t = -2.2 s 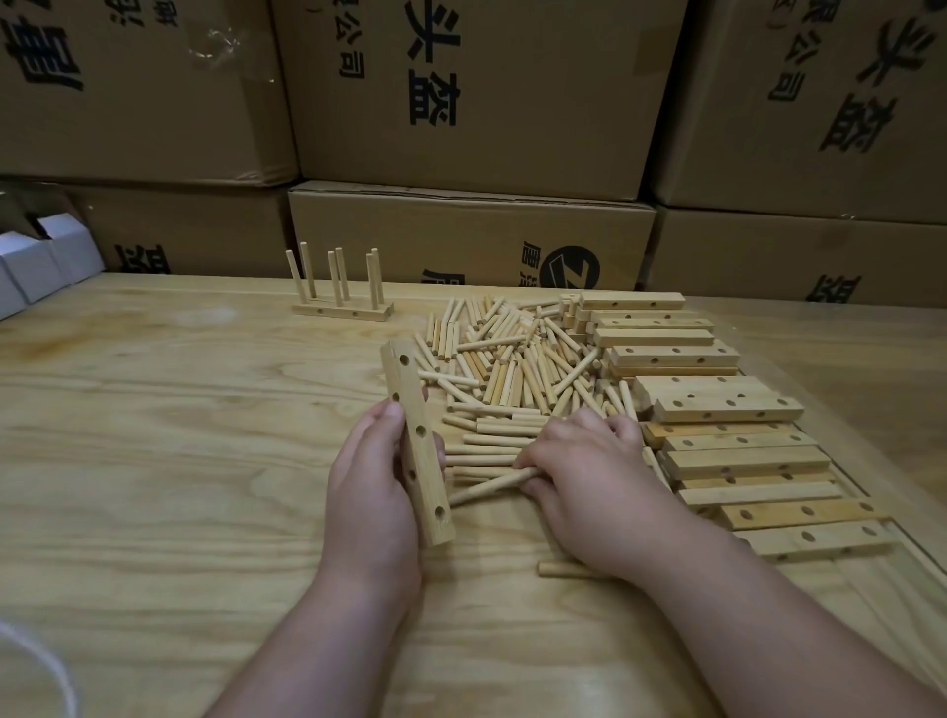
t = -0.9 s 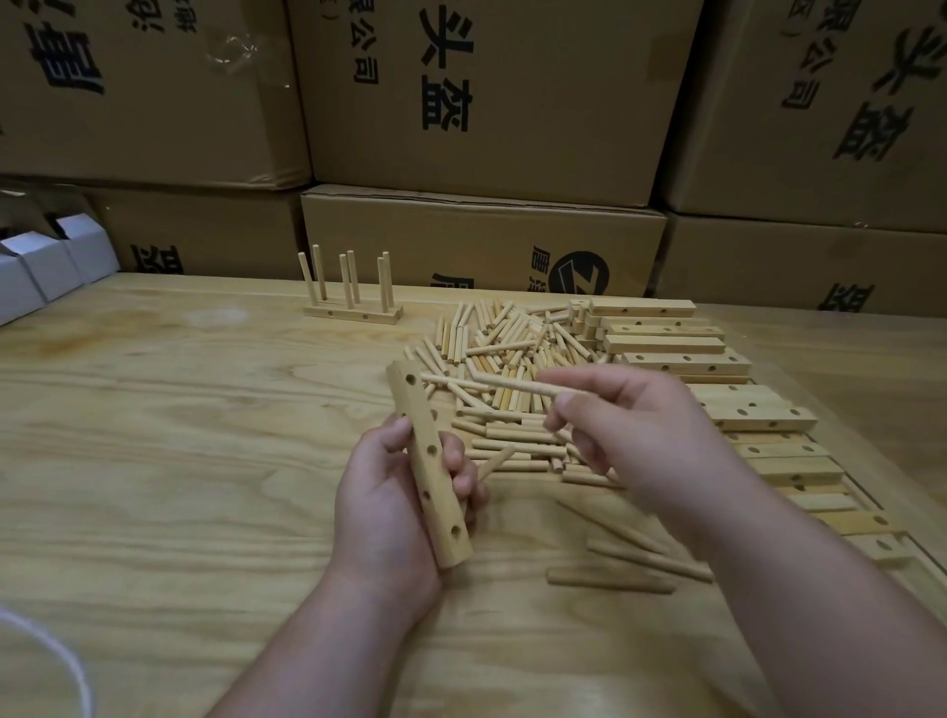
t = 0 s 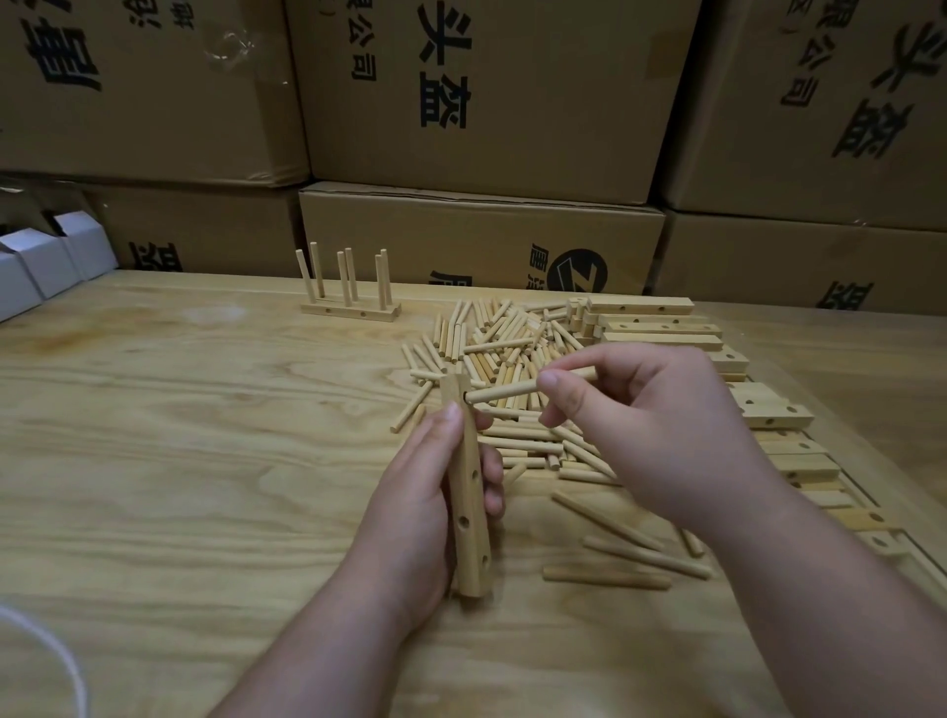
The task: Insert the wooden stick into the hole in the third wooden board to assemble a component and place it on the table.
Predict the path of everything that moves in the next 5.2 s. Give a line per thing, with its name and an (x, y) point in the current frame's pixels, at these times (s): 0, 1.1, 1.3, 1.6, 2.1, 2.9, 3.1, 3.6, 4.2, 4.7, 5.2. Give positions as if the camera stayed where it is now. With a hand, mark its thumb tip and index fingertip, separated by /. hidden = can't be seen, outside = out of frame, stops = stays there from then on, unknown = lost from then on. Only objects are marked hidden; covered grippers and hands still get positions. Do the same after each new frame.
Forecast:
wooden board with holes: (466, 483) (478, 503) (461, 517) (470, 527) (458, 516) (440, 490) (437, 492) (437, 497) (458, 507) stops
wooden stick: (530, 386) (532, 395) (528, 417) (510, 430) (528, 419) (450, 367) (452, 372) (461, 381) (499, 398) (497, 400) (489, 398)
wooden stick: hidden hidden hidden hidden hidden (485, 432) (480, 440) (480, 455) (496, 484) stops
left hand: (464, 400)/(494, 424) (479, 420)/(500, 448) (446, 403)/(502, 456) (467, 416)/(510, 476) (443, 399)/(496, 463) (388, 395)/(451, 420) (386, 396)/(450, 424) (388, 399)/(450, 425) (418, 406)/(473, 448) (416, 406)/(470, 451) (409, 405)/(466, 452)
right hand: (544, 372)/(537, 383) (547, 369)/(542, 394) (534, 398)/(543, 425) (517, 420)/(517, 442) (551, 347)/(518, 392) (517, 393)/(502, 407) (507, 407)/(492, 418) (492, 427)/(498, 447) (475, 483)/(477, 486) (477, 482)/(473, 491) (474, 481)/(467, 495)

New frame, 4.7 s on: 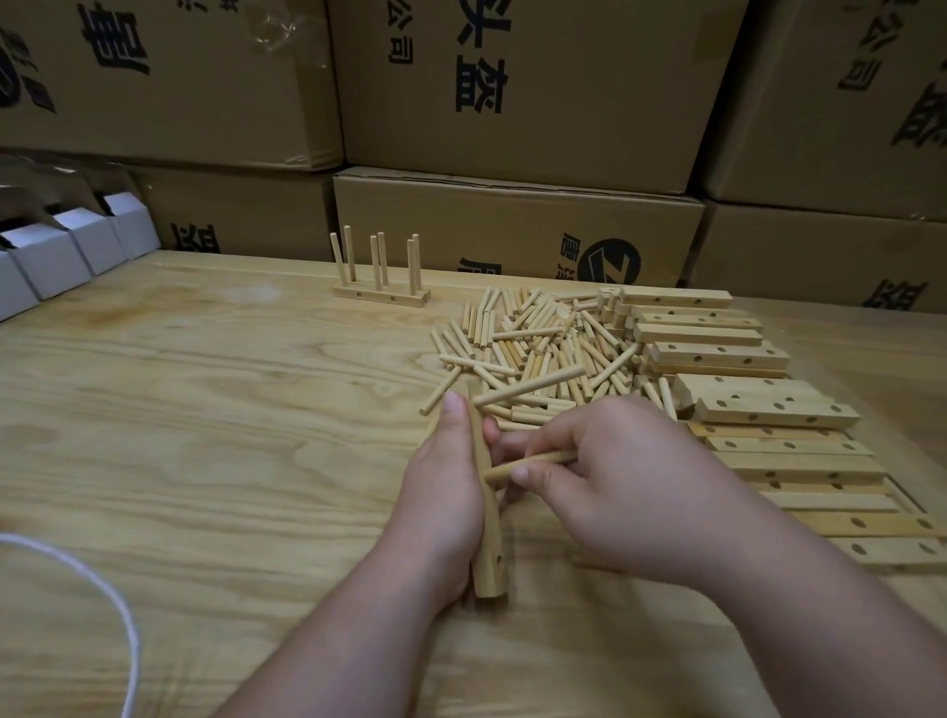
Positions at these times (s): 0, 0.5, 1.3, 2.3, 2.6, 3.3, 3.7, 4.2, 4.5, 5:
wooden board with holes: (484, 491) (480, 491) (481, 492) (449, 466) (444, 456) (412, 455) (405, 454) (405, 453) (438, 458) (455, 468)
wooden stick: (530, 385) (521, 382) (529, 388) (440, 309) (428, 335) (381, 339) (392, 342) (404, 344) (460, 348) (485, 356)
wooden stick: (530, 465) (522, 465) (530, 469) (441, 390) (454, 383) (423, 393) (447, 397) (456, 408) (491, 428) (500, 443)
wooden stick: hidden hidden hidden (492, 478) (563, 415) (507, 461) (493, 490) (493, 483) (532, 507) (533, 525)
left hand: (448, 387)/(501, 434) (442, 386)/(497, 434) (445, 388)/(498, 436) (432, 378)/(466, 402) (396, 374)/(448, 390) (344, 380)/(407, 401) (322, 385)/(402, 405) (328, 383)/(401, 409) (373, 378)/(440, 408) (396, 382)/(465, 415)
right hand: (509, 464)/(504, 473) (506, 463)/(498, 476) (511, 468)/(495, 476) (511, 430)/(521, 470) (591, 361)/(572, 384) (552, 423)/(536, 436) (532, 480)/(508, 491) (529, 455)/(510, 463) (534, 387)/(495, 380) (549, 384)/(505, 405)

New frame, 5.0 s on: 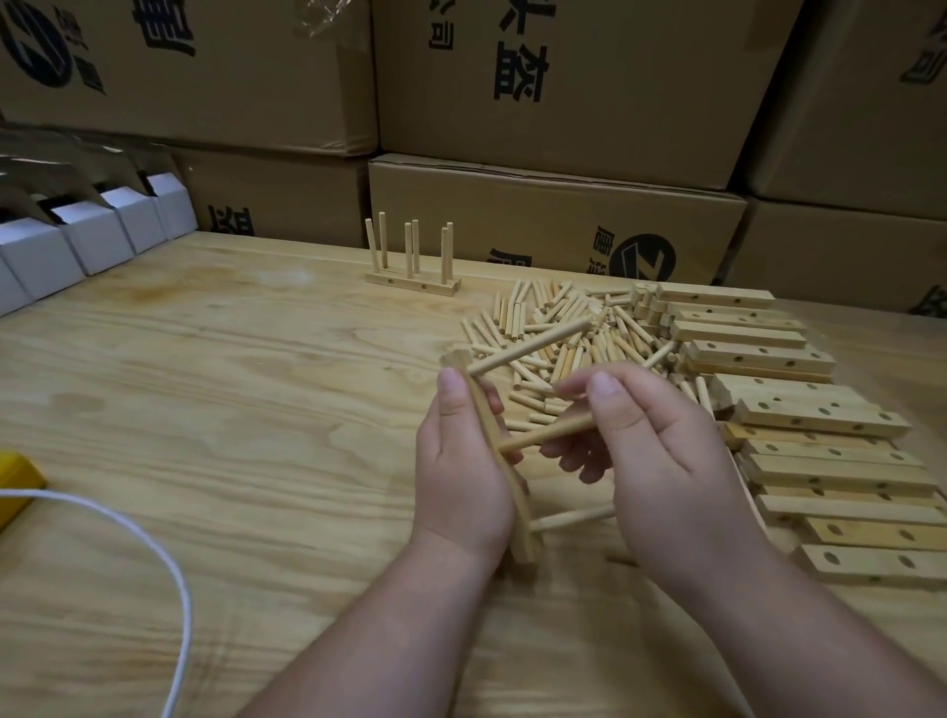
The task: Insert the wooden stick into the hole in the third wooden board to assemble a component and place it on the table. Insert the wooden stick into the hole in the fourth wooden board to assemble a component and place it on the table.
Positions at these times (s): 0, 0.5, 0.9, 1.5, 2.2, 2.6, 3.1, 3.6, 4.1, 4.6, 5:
wooden board with holes: (496, 456) (426, 422) (412, 319) (407, 291) stops
wooden board with holes: (876, 565) (876, 565) (876, 565) (876, 565) (876, 565) (876, 565) (876, 565) (876, 565) (876, 565) (909, 584) (884, 561)
wooden stick: (530, 345) (387, 328) (368, 233) (362, 254) (373, 244) stops
wooden stick: (547, 432) (451, 359) (432, 259) (400, 254) (407, 251) stops
wooden stick: (574, 517) (524, 400) (499, 293) (442, 255) stops
left hand: (441, 367)/(505, 404) (342, 384)/(409, 381) (365, 382)/(398, 359) (376, 369)/(430, 368) (386, 378)/(440, 396) (390, 377)/(442, 398) (401, 379)/(451, 404) (413, 384)/(456, 400) (454, 376)/(497, 391) (657, 496)/(643, 499) (622, 455)/(624, 457)
right hand: (602, 375)/(554, 395) (488, 477)/(499, 463) (472, 356)/(475, 349) (453, 287)/(447, 295) (441, 286)/(441, 295) (453, 283)/(439, 288) (449, 290)/(448, 291) (457, 266)/(463, 279) (834, 531)/(825, 548) (873, 629)/(850, 584) (856, 598)/(856, 582)

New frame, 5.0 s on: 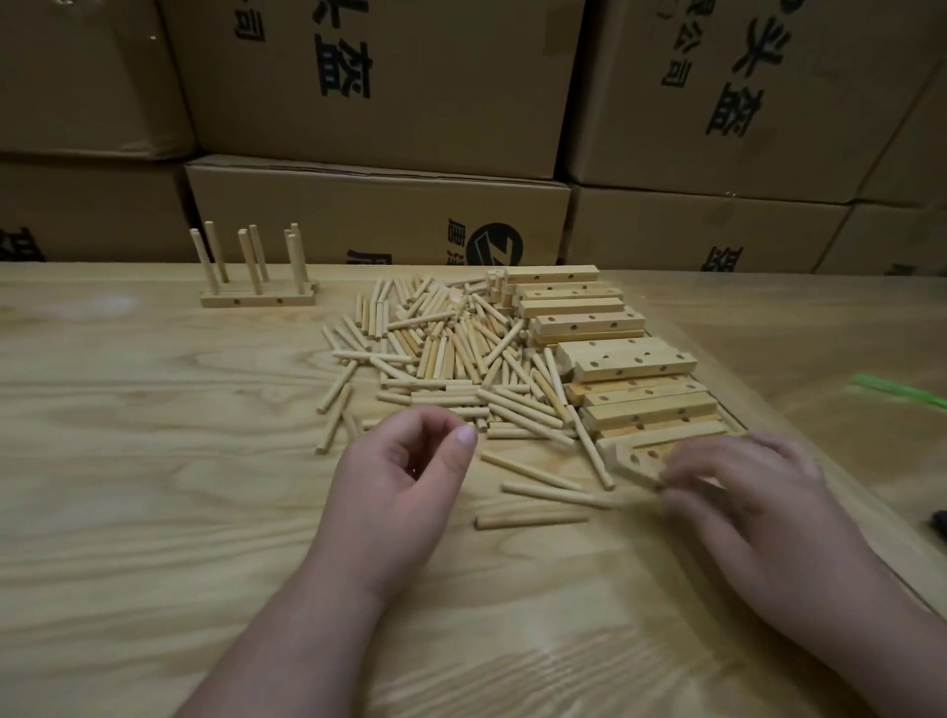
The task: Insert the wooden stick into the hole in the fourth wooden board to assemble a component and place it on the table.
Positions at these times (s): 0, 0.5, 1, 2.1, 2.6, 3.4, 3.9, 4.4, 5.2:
wooden board with holes: (658, 474) (418, 449) (400, 454) (394, 475) (401, 484) (402, 491) (396, 486) (404, 528) (427, 534)
wooden stick: (531, 521) (531, 521) (521, 518) (438, 391) (459, 395) (443, 396) (416, 398) (436, 423) (435, 429)
wooden stick: (556, 494) (556, 494) (521, 506) (454, 363) (457, 372) (466, 355) (432, 356) (462, 367) (447, 375)
wooden stick: (531, 472) (531, 472) (514, 499) (506, 375) (502, 371) (510, 369) (471, 390) (502, 382) (489, 392)
left hand: (469, 434)/(473, 435) (358, 375)/(408, 385) (350, 378)/(404, 382) (384, 395)/(424, 412) (390, 373)/(434, 410) (400, 377)/(428, 440) (377, 376)/(423, 412) (391, 381)/(429, 463) (395, 387)/(434, 477)
right hand: (663, 506)/(658, 494) (449, 380)/(443, 347) (527, 543)/(537, 497) (456, 383)/(473, 411) (434, 409)/(459, 409) (449, 383)/(469, 418) (416, 389)/(415, 433) (437, 405)/(457, 440) (437, 411)/(471, 444)

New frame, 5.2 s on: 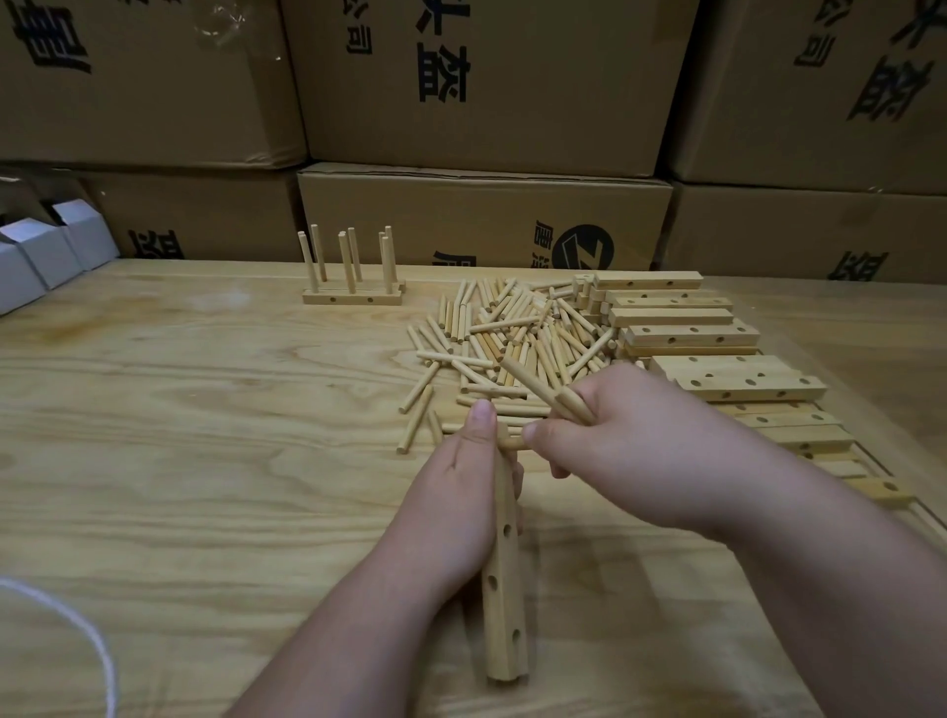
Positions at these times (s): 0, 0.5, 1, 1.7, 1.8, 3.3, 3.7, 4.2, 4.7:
wooden board with holes: (503, 551) (499, 544) (496, 545) (447, 439) (445, 438) (463, 446) (462, 446) (473, 450) (448, 439)
wooden stick: (518, 441) (515, 440) (514, 442) (478, 331) (474, 329) (518, 352) (515, 348) (536, 359) (475, 327)
wooden stick: (533, 385) (530, 382) (534, 384) (549, 348) (513, 408) (515, 430) (513, 429) (508, 439) (522, 405)
wooden stick: (576, 406) (573, 406) (577, 407) (614, 353) (598, 390) (565, 408) (564, 407) (574, 404) (576, 388)
left hand: (479, 394)/(512, 490) (473, 390)/(514, 484) (470, 392)/(520, 478) (429, 397)/(472, 422) (425, 399)/(468, 420) (442, 399)/(493, 429) (442, 397)/(490, 426) (459, 404)/(502, 441) (430, 397)/(471, 422)
right hand: (520, 423)/(555, 461) (518, 422)/(548, 453) (516, 420)/(539, 454) (561, 358)/(562, 387) (530, 412)/(535, 428) (511, 428)/(531, 450) (512, 427)/(532, 447) (517, 417)/(542, 454) (516, 405)/(528, 423)

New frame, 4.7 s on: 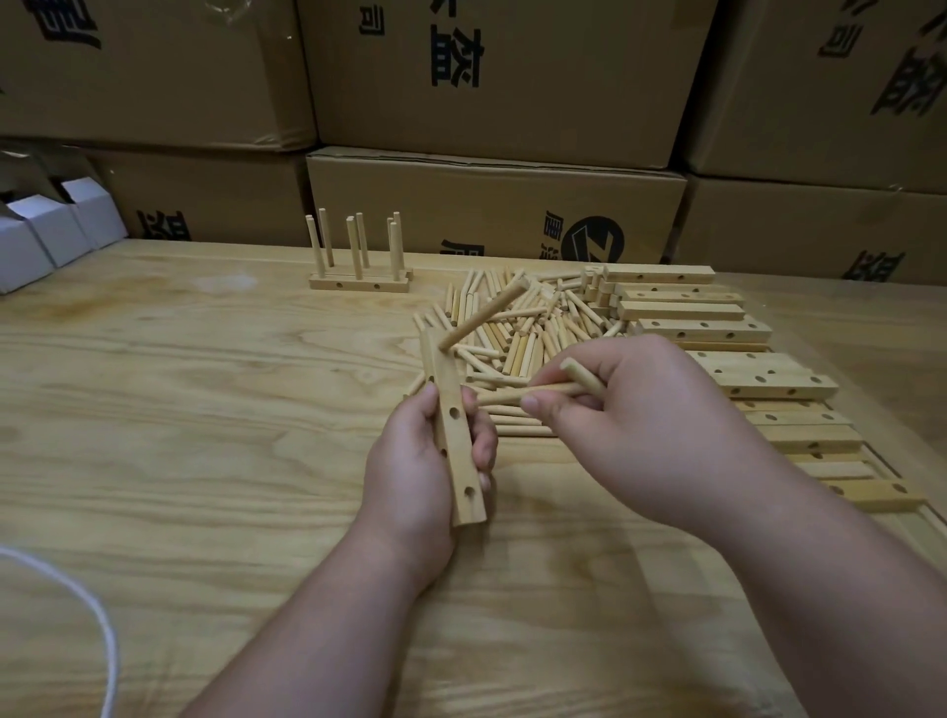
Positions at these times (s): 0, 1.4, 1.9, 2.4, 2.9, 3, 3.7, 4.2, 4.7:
wooden board with holes: (453, 426) (468, 437) (471, 437) (475, 437) (474, 439) (473, 438) (477, 441) (479, 405) (440, 383)
wooden stick: (484, 314) (524, 342) (525, 340) (528, 343) (531, 345) (528, 344) (537, 350) (554, 324) (481, 285)
wooden stick: (530, 394) (496, 425) (497, 427) (493, 428) (499, 427) (493, 428) (502, 430) (527, 395) (496, 340)
wooden stick: (584, 378) (568, 390) (563, 391) (540, 400) (559, 391) (546, 397) (569, 392) (592, 368) (548, 392)
left hand: (436, 384)/(476, 410) (446, 385)/(504, 434) (453, 386)/(513, 432) (459, 390)/(514, 447) (456, 386)/(510, 445) (451, 392)/(504, 447) (465, 398)/(511, 444) (464, 378)/(541, 422) (426, 377)/(467, 412)
right hand: (523, 393)/(534, 412) (512, 405)/(526, 440) (508, 407)/(522, 446) (507, 415)/(528, 460) (509, 409)/(517, 445) (509, 413)/(525, 457) (514, 405)/(525, 440) (521, 381)/(525, 404) (559, 348)/(563, 413)

